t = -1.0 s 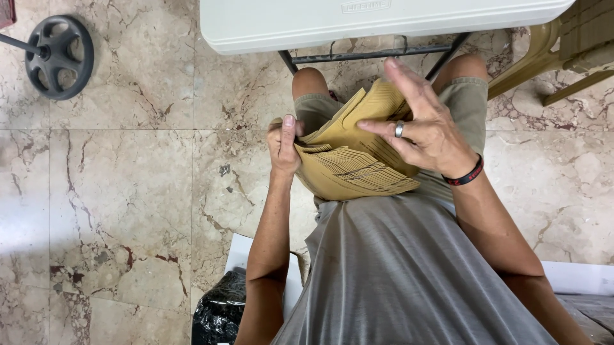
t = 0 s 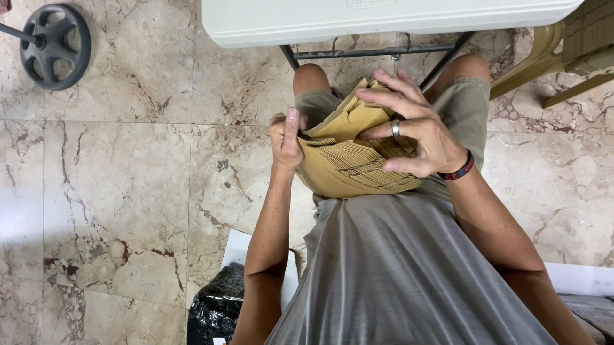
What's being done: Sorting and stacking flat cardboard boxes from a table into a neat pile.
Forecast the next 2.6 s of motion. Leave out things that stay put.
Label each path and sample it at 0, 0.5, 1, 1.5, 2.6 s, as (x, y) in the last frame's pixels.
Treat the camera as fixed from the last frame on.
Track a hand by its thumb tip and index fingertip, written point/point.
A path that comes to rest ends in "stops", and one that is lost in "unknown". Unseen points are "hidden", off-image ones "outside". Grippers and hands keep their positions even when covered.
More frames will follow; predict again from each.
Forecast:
right hand: (381, 160)/(364, 142) (373, 160)/(363, 137) (375, 128)/(351, 126) (362, 162)/(349, 128) (355, 163)/(342, 129)

